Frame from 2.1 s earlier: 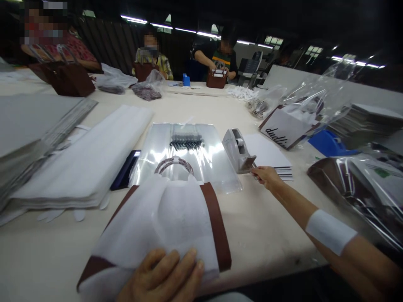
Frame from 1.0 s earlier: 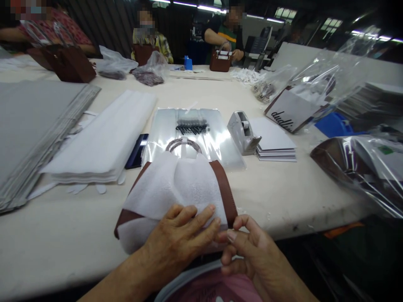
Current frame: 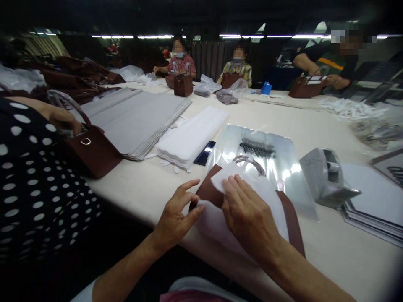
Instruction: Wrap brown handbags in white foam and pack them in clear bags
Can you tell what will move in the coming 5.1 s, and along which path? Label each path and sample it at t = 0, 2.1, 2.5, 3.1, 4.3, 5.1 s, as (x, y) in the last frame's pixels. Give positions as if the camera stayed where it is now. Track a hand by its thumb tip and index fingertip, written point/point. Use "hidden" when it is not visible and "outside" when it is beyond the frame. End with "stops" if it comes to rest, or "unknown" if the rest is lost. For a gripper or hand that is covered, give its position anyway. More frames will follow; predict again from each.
brown handbag wrapped in white foam: (249, 206) hidden (242, 210) (246, 210) (249, 210) (250, 225)
piece of clear tape: hidden (352, 207) (327, 198) (203, 207) hidden hidden
right hand: (228, 198)/(223, 181) (355, 195)/(351, 200) (334, 195)/(324, 193) (216, 209)/(203, 212) (214, 245)/(199, 220) (286, 152)/(285, 162)

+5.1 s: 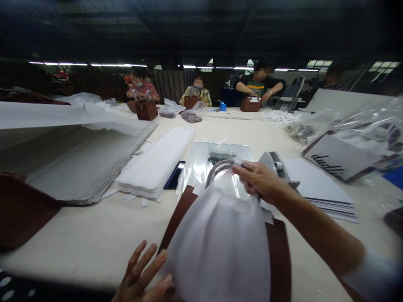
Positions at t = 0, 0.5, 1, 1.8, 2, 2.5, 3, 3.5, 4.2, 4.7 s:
brown handbag wrapped in white foam: (224, 247) hidden hidden (337, 231) (335, 228) (350, 239) (308, 223) stops
clear plastic bag with black logo: (217, 164) (217, 164) (217, 164) (217, 164) (217, 164) (217, 164) (217, 164) (220, 169) (211, 165) (211, 172)
left hand: (164, 277)/(170, 278) (194, 206)/(198, 196) (187, 198)/(195, 199) (341, 208)/(344, 183) (337, 203)/(343, 188) (330, 207)/(332, 189) (204, 203)/(209, 194) (192, 202)/(196, 193) (178, 194)/(181, 193) (198, 201)/(199, 201)

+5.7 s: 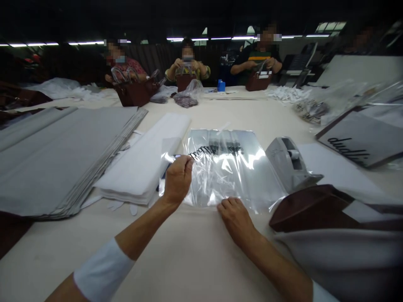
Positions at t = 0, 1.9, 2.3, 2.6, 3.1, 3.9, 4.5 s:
brown handbag wrapped in white foam: (343, 239) (343, 239) (343, 239) (343, 239) (329, 276) (237, 234) (240, 211)
clear plastic bag with black logo: (211, 172) hidden (203, 155) (200, 172) (197, 172) (219, 205) (253, 157)

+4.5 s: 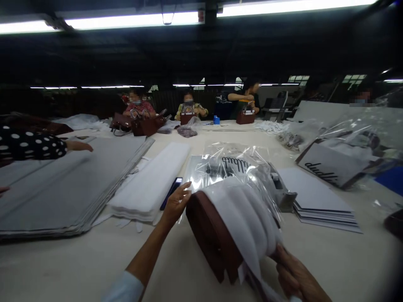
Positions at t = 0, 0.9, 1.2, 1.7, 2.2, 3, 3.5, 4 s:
brown handbag wrapped in white foam: (233, 226) (241, 204) (243, 202) (239, 205) (243, 201) (225, 205) (250, 198) (230, 195)
clear plastic bag with black logo: (233, 176) (228, 174) (221, 178) (232, 180) (229, 194) (225, 196) (235, 192) (223, 203)
left hand: (190, 193)/(190, 182) (200, 186)/(201, 178) (208, 194)/(212, 189) (201, 181)/(200, 182) (210, 227)/(209, 237) (255, 209)/(255, 211) (205, 208)/(187, 193) (189, 241)/(189, 245)
right hand: (275, 246)/(270, 257) (277, 223)/(276, 234) (275, 224)/(269, 234) (266, 247)/(259, 240) (272, 233)/(266, 243) (263, 234)/(256, 234) (275, 237)/(269, 247) (252, 219)/(247, 227)

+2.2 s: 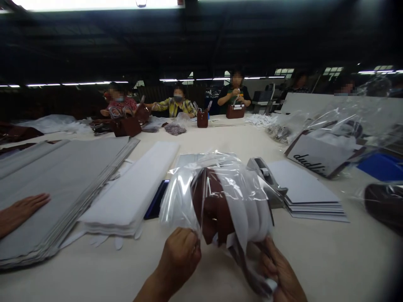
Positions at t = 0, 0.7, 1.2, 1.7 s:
brown handbag wrapped in white foam: (232, 206) (211, 213) (239, 201) (216, 200)
clear plastic bag with black logo: (217, 197) (212, 201) (224, 194) (212, 207)
left hand: (195, 241)/(194, 253) (244, 217)/(244, 218) (189, 218)/(167, 203) (172, 259)/(173, 263)
right hand: (263, 238)/(258, 249) (254, 244)/(247, 241) (267, 243)/(261, 253) (242, 225)/(237, 233)

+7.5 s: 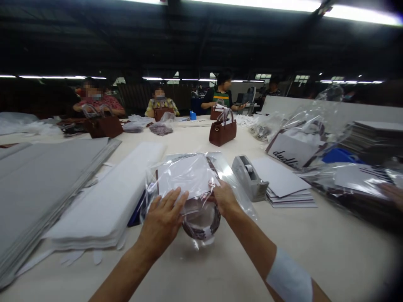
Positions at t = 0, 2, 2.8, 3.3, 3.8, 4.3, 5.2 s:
brown handbag wrapped in white foam: (187, 189) (187, 189) (191, 184) (191, 181) (194, 183) (191, 180) (197, 195)
white cardboard sheet: (186, 178) (188, 181) (189, 173) (189, 173) (193, 174) (188, 169) hidden
white cardboard sheet with brown back: (280, 176) outside (221, 248) (218, 228) (223, 216) (198, 212) (197, 240)
left hand: (180, 214)/(186, 199) (196, 232)/(200, 220) (198, 210)/(196, 205) (202, 209)/(199, 204) (205, 209)/(200, 205) (196, 196)/(194, 191) (176, 154)/(173, 155)
right hand: (207, 180)/(207, 181) outside/(278, 301) (239, 233)/(233, 228) (237, 217)/(234, 212) (242, 216)/(240, 208) (216, 203)/(216, 202) (217, 164)/(225, 159)

